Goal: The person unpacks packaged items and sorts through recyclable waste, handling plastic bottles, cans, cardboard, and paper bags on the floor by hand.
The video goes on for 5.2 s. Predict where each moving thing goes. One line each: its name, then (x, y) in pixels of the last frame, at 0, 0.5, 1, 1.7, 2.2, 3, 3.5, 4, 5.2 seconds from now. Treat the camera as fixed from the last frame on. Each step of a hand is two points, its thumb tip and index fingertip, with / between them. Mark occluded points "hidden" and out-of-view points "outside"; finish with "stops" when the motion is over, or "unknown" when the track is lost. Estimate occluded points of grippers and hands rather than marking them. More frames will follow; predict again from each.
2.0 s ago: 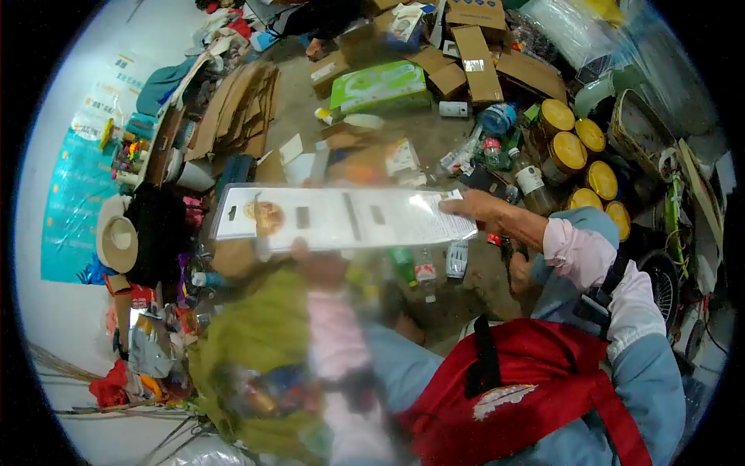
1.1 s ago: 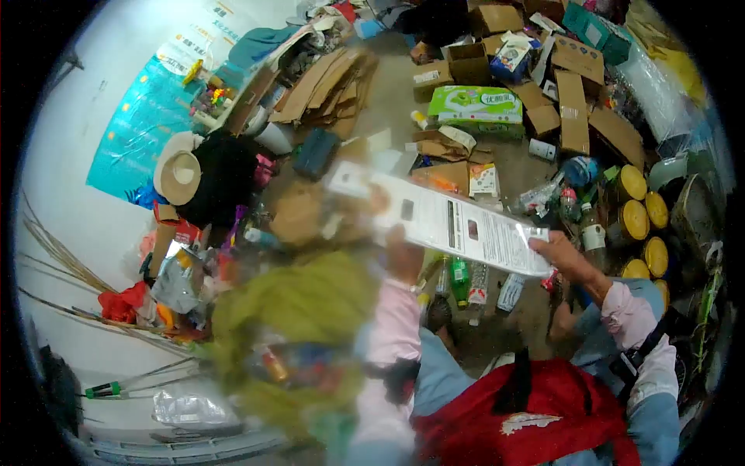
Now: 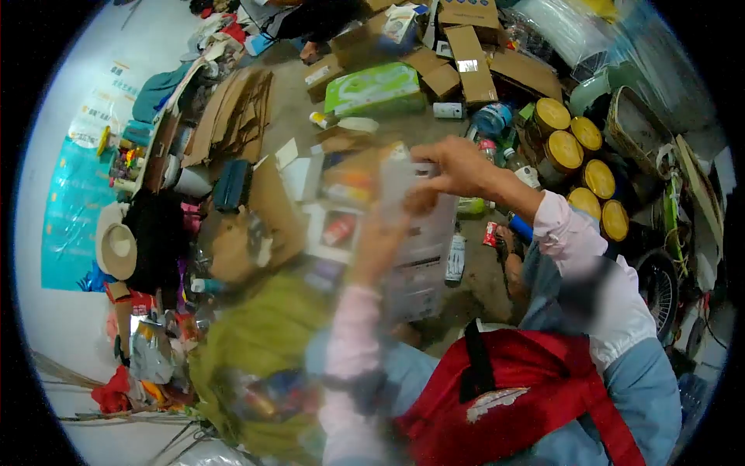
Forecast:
long clear plastic package with printed card insert: (417, 233) (407, 232) (373, 210) (369, 210) (373, 215) (343, 240) (351, 249) (361, 254) (354, 255)
left hand: (403, 220)/(395, 226) (392, 233)/(387, 218) (308, 222)/(310, 205) (288, 238)/(296, 219) (308, 240)/(302, 227) (267, 272)/(288, 214) (273, 255)/(293, 206) (278, 261)/(303, 209) unknown
right hand: (419, 184)/(426, 163) (495, 121)/(497, 113) (464, 142)/(458, 141) (467, 198)/(470, 182) (467, 203)/(457, 194) (450, 236)/(432, 238) (448, 248)/(428, 248) (441, 264)/(419, 251) (444, 254)/(434, 253)

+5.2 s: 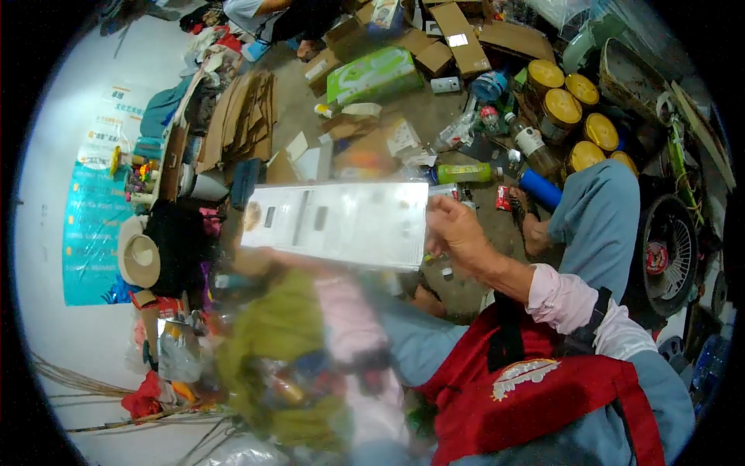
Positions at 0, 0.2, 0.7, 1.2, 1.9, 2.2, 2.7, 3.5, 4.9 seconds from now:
long clear plastic package with printed card insert: (338, 223) (336, 223) (357, 218) (363, 214) (363, 220) (360, 220) (357, 218) (353, 225) (339, 220)
right hand: (426, 213)/(418, 214) (428, 207)/(419, 209) (419, 204)/(409, 206) (431, 195)/(429, 175) (431, 209)/(429, 204) (429, 214)/(425, 210) (443, 222)/(410, 212) (435, 230)/(416, 213) (427, 239)/(412, 220)

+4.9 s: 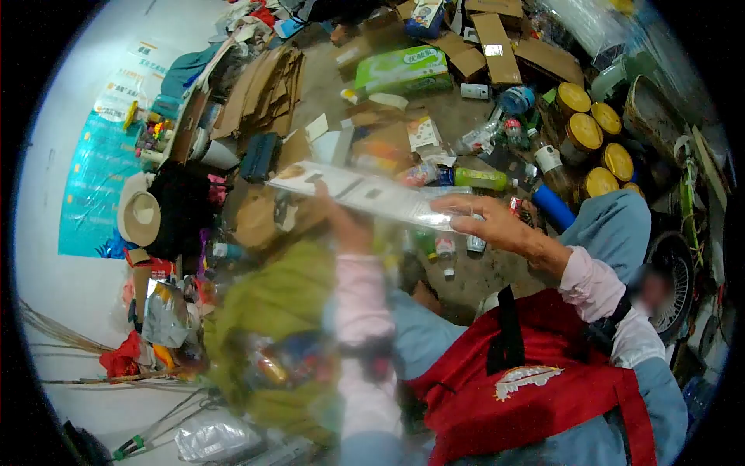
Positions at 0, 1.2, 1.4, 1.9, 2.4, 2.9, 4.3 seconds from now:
long clear plastic package with printed card insert: (367, 196) (402, 153) (466, 157) (402, 196) (373, 189) (384, 199) (376, 213)
left hand: (315, 185)/(338, 165) (457, 219)/(449, 192) (449, 237)/(435, 198) (422, 205)/(437, 190) (355, 196)/(391, 169) (345, 203)/(389, 168) (319, 204)/(344, 177)
right hand: (453, 227)/(439, 207) (465, 200)/(449, 207) (495, 169)/(483, 185) (460, 196)/(455, 209) (443, 233)/(426, 225) (452, 258)/(434, 227) (448, 239)/(446, 243)

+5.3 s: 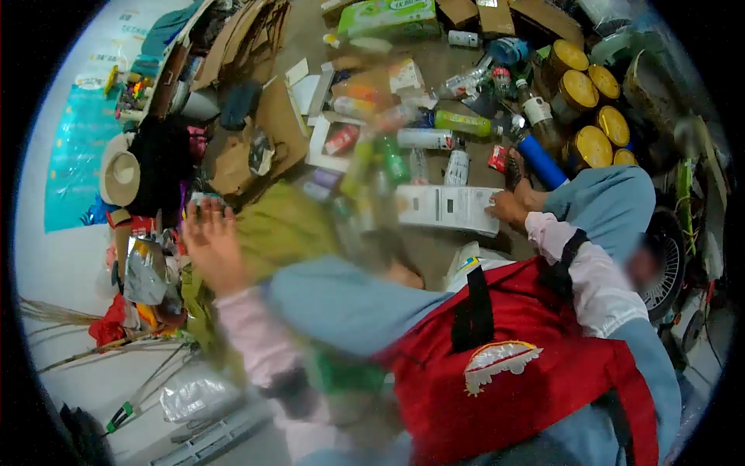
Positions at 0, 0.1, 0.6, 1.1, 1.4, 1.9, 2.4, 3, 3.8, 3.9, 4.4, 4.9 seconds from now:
long clear plastic package with printed card insert: (442, 207) (440, 211) (444, 225) (449, 212) (465, 125) (396, 129) (430, 123) (433, 138) (434, 150) (433, 150) (452, 148) (464, 188)
left hand: (185, 220)/(195, 200) (176, 229)/(184, 207) (235, 176)/(246, 162) (303, 139)/(317, 132) (358, 126)/(361, 120) (373, 136)/(395, 123) (421, 159)/(400, 143) (465, 187)/(460, 150) (409, 162)/(411, 166) (416, 163)/(417, 163) (441, 171)/(438, 158) (457, 174)/(458, 153)
right hand: (487, 211)/(491, 205) (483, 217)/(487, 208) (478, 228)/(486, 229) (488, 219)/(488, 209) (516, 149)/(511, 142) (457, 168)/(447, 168) (464, 164)/(461, 160) (464, 168)/(458, 164) (487, 142)/(487, 124) (491, 130)/(494, 108) (483, 142)/(477, 127) (472, 164)/(463, 138)

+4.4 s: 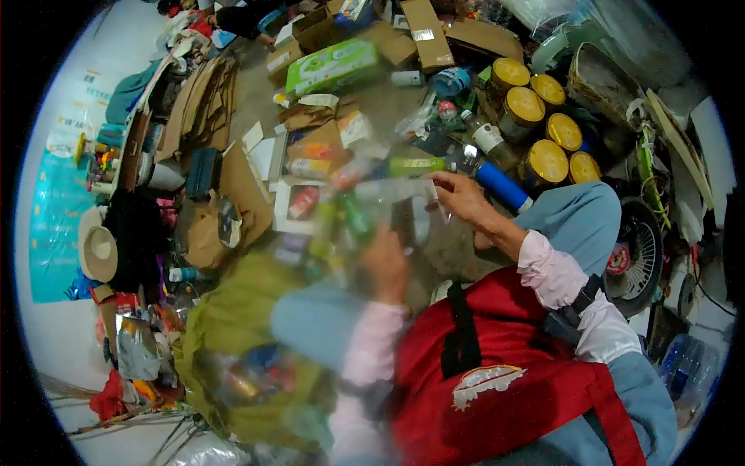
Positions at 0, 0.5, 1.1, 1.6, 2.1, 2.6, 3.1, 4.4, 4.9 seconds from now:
long clear plastic package with printed card insert: (402, 210) (419, 247) (417, 259) (418, 253) (430, 242) (428, 235) (419, 218) (391, 232) (356, 210)
small white paper label scrap: hidden hidden hidden hidden hidden hidden (420, 151) (385, 233) (385, 234)
left hand: (393, 236)/(389, 223) (409, 235)/(407, 215) (406, 232)/(398, 218) (401, 232)/(397, 210) (395, 208)/(395, 211) (386, 203)/(386, 215) (386, 214)/(388, 222) (350, 193)/(364, 188) (297, 187)/(316, 176)
right hand: (431, 195)/(424, 181) (424, 221)/(411, 197) (415, 231)/(402, 208) (414, 223)/(403, 204) (411, 194)/(403, 181) (395, 196)/(400, 192) (425, 128)/(425, 144) (394, 230)/(392, 233) (386, 236)/(389, 246)

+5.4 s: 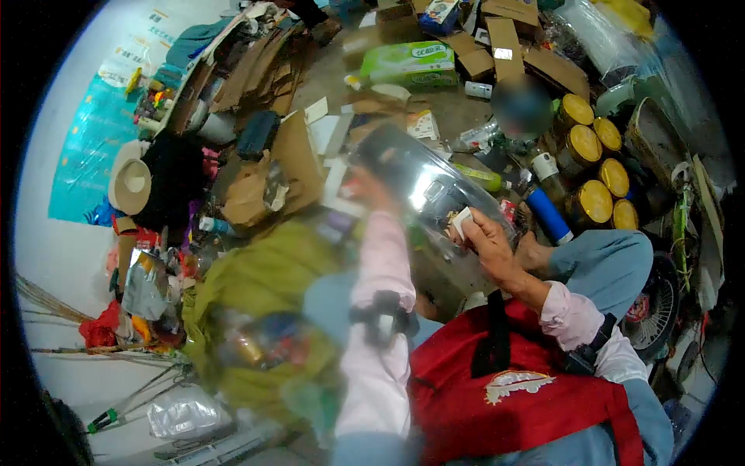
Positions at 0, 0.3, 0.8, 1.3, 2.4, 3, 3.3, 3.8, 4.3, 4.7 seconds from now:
long clear plastic package with printed card insert: (431, 198) (442, 192) (378, 180) (388, 192) (397, 201) (399, 206) (401, 210) (420, 209) (419, 214) (409, 213)
small white paper label scrap: (462, 221) (480, 221) hidden hidden hidden hidden hidden hidden hidden hidden
left hand: (351, 168)/(369, 161) (362, 154)/(379, 152) (290, 168)/(311, 153) (290, 187)/(317, 155) (305, 200)/(329, 174) (316, 201)/(339, 180) (326, 199)/(350, 178) (340, 198)/(366, 180) (348, 187)/(377, 171) (328, 187)/(355, 172)
right hand: (466, 221)/(454, 226) (479, 222)/(468, 226) (502, 232)/(492, 235) (481, 227)/(473, 213) (487, 214)/(475, 214) (489, 213)/(471, 226) (494, 206)/(469, 214) (495, 209)/(467, 204) (489, 222)/(467, 214) (472, 258)/(473, 254)

